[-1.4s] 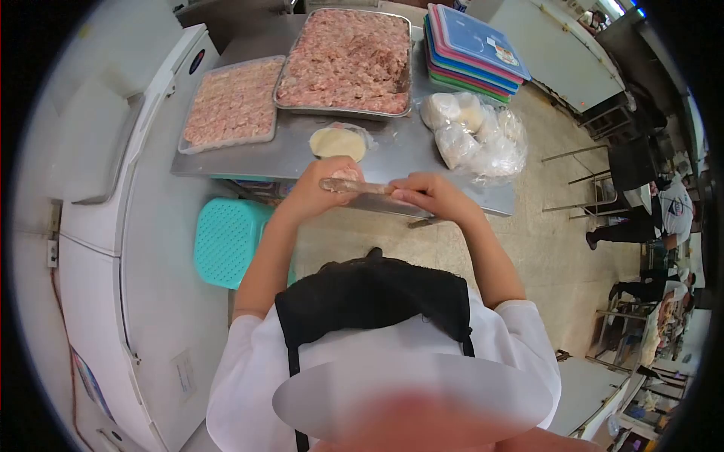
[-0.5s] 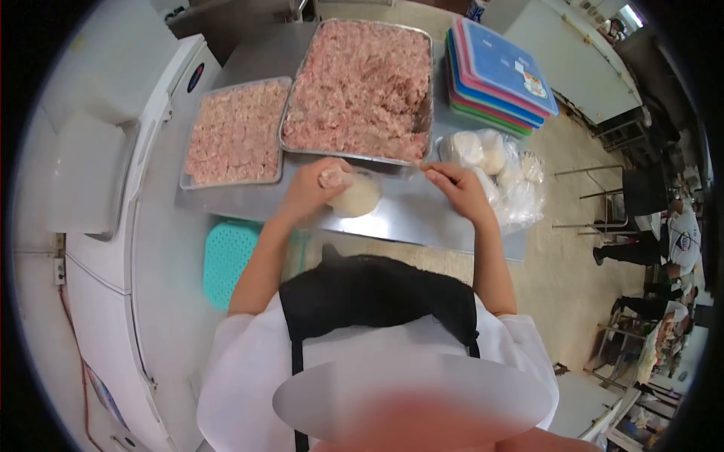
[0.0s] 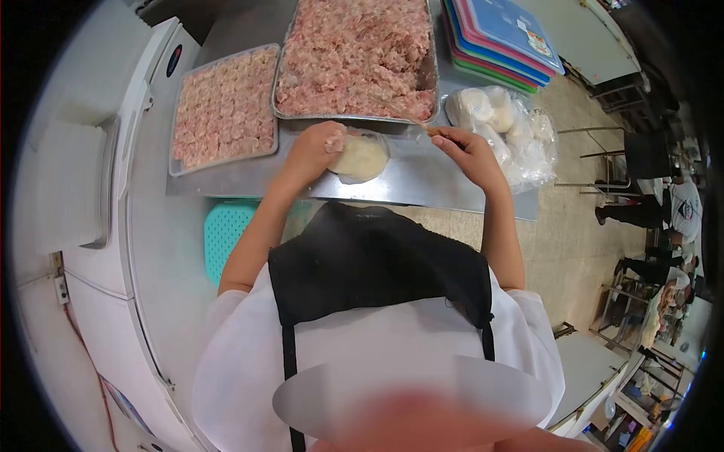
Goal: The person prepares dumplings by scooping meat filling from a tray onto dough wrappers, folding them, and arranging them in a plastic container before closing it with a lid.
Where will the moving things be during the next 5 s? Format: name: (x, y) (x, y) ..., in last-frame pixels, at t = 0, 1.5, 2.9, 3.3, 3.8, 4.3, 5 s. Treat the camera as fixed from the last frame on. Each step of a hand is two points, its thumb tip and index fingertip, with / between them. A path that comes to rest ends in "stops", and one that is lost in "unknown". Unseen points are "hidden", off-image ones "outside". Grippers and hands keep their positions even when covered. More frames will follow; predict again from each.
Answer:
wooden-handled spreading knife: (409, 130) (432, 129) (406, 85) (377, 109) (376, 103) (367, 78) (368, 101)
open-topped meat dumpling: (335, 141) (347, 78) (344, 145) (328, 145) (324, 134) (321, 91) (339, 84)
left hand: (343, 145)/(341, 130) (353, 84)/(350, 62) (368, 159)/(356, 139) (349, 153)/(337, 138) (344, 144)/(333, 133) (342, 104)/(334, 79) (347, 98)/(346, 74)
right hand: (437, 140)/(435, 133) (459, 142)/(452, 137) (434, 91)/(447, 97) (399, 115)/(413, 121) (394, 110)/(399, 111) (393, 88)/(404, 116) (384, 121)/(387, 112)

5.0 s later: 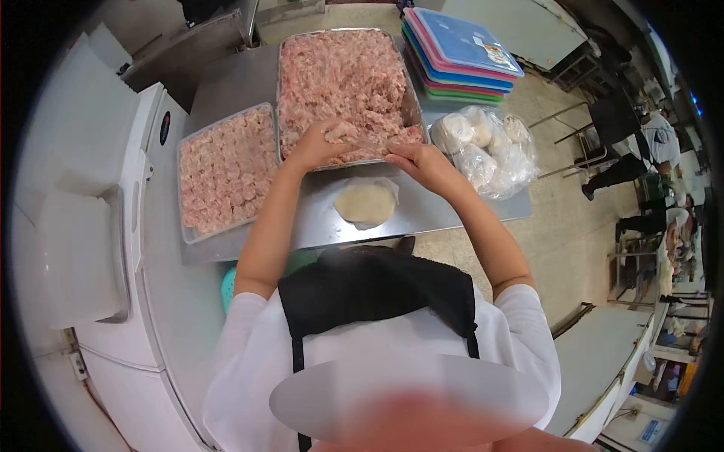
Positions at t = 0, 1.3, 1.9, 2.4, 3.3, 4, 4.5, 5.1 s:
wooden-handled spreading knife: (373, 147) (400, 119) (387, 137) (380, 140) (376, 134) (390, 116) (389, 123) (405, 117)
open-topped meat dumpling: (339, 134) (339, 133) (349, 138) (337, 143) (335, 135) (181, 224) (188, 221) (197, 219)
left hand: (351, 147)/(343, 124) (359, 146)/(342, 111) (367, 151)/(357, 127) (357, 155)/(343, 132) (356, 147)/(343, 125) (193, 225)/(172, 215) (194, 231)/(175, 212) (200, 216)/(190, 201)
right hand: (391, 162)/(391, 154) (426, 136)/(421, 133) (418, 146)/(414, 138) (412, 150)/(405, 139) (411, 147)/(408, 136) (393, 128)/(386, 133) (390, 132)/(383, 135) (437, 127)/(435, 122)

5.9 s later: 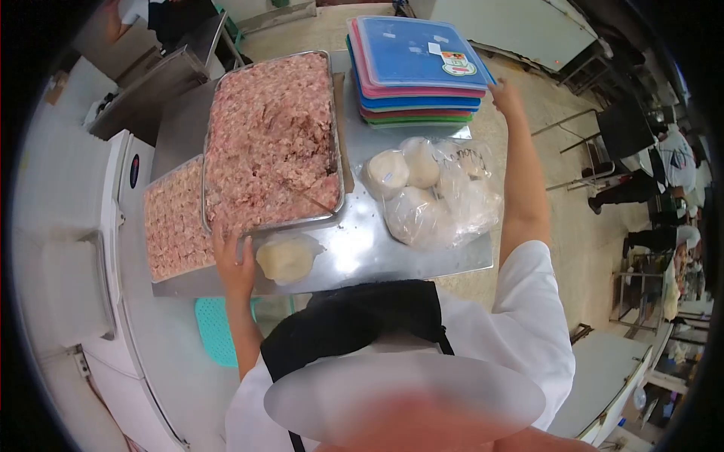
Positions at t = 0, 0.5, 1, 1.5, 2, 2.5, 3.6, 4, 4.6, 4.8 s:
clear container of dumplings: (179, 219) (179, 219) (179, 219) (179, 219) (182, 223) (180, 231) (203, 231) (187, 229) (175, 232) (175, 230)
clear plastic lid with label: (422, 52) (422, 52) (215, 133) (173, 223) (178, 222) (177, 230) (203, 229) (187, 227) (176, 229) (177, 228)
left hand: (246, 241)/(239, 228) (226, 242)/(216, 230) (129, 245)/(133, 233) (137, 249)/(136, 242) (146, 256)/(144, 245) (145, 257)/(142, 244) (158, 168)/(164, 166) (142, 204)/(138, 192) (140, 255)/(139, 244) (141, 255)/(140, 245)
right hand: (490, 82)/(498, 77) (491, 82)/(491, 84) (270, 178)/(268, 151) (201, 251)/(203, 226) (218, 254)/(225, 233) (211, 269)/(218, 254) (180, 184)/(197, 168) (177, 210)/(183, 184) (179, 281)/(172, 250) (178, 275)/(174, 256)

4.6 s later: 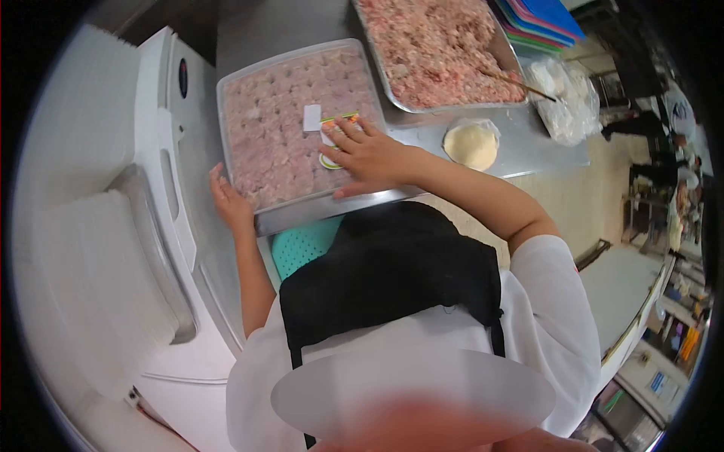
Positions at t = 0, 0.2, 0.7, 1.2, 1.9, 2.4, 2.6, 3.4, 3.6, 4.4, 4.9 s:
wooden-handled spreading knife: (517, 84) (517, 84) (517, 84) (517, 84) (507, 75) (511, 83) (504, 87) (482, 64) (509, 87) (497, 79) (494, 87)
round dumpling wrapper: hidden hidden hidden (493, 142) (499, 124) (481, 119) (480, 113) (484, 62) (457, 61) (414, 70) (421, 73)
left hand: (223, 179)/(218, 164) (224, 181)/(219, 166) (343, 148)/(338, 128) (493, 158)/(496, 144) (497, 120)/(491, 114) (473, 111)/(464, 105) (481, 107)/(470, 100) (457, 42)/(474, 37) (427, 44)/(446, 39) (381, 67)/(395, 52) (396, 64)/(403, 53)
right hand: (339, 189)/(322, 144) (341, 178)/(333, 149) (479, 148)/(485, 135) (523, 127)/(521, 107) (527, 79)/(525, 79) (528, 87)/(526, 87) (523, 96)/(521, 96) (511, 93)/(501, 85) (539, 103)/(530, 95) (521, 88)/(519, 90) (506, 91)/(499, 96)

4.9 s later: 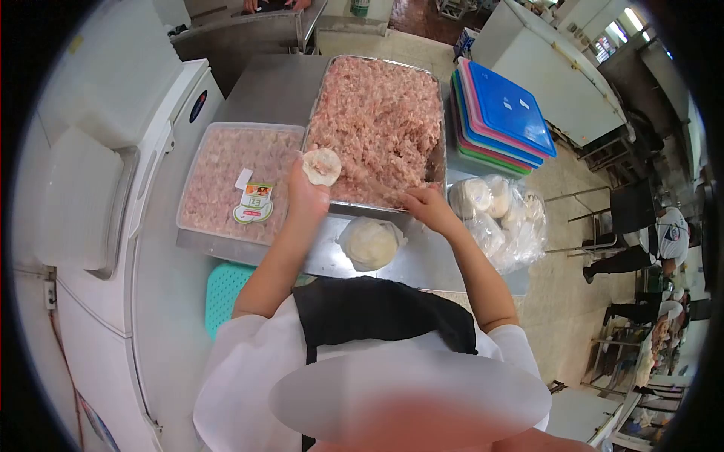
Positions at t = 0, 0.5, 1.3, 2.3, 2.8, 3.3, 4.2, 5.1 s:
wooden-handled spreading knife: (398, 192) (403, 184) (415, 183) (397, 169) (399, 188) (422, 193) (400, 195) (407, 177)
round dumpling wrapper: (321, 166) (350, 158) (321, 152) (351, 158) (375, 177) (367, 178) (369, 189) (289, 160)
left hand: (297, 154)/(314, 147) (317, 141)/(348, 138) (290, 140)/(315, 132) (326, 132)/(350, 134) (387, 199)/(392, 177) (381, 199)/(377, 167) (386, 207)/(379, 182) (307, 167)/(294, 153)
right hand: (403, 196)/(403, 202) (428, 198)/(424, 188) (437, 194)/(443, 197) (431, 187)/(428, 175) (428, 211)/(424, 203) (448, 208)/(445, 204) (437, 211)/(432, 197) (436, 201)/(433, 185)

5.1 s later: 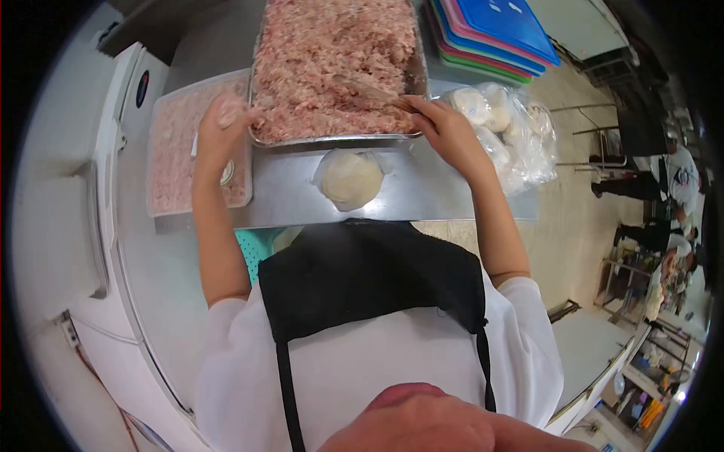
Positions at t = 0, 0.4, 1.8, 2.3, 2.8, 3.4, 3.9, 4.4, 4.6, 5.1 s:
wooden-handled spreading knife: (379, 95) (367, 107) hidden hidden hidden (391, 113) (391, 113) (389, 103) (409, 87) (459, 86)
round dumpling wrapper: (230, 112) (224, 148) hidden hidden (126, 281) (158, 207) (157, 196) (303, 119) (351, 116) (279, 98)
empty clear plastic container: hidden hidden hidden hidden hidden (169, 155) (189, 142) stops
left hand: (252, 113)/(235, 102) (250, 136)/(233, 130) unknown
right hand: (417, 120)/(410, 101) (399, 125)/(393, 108) unknown

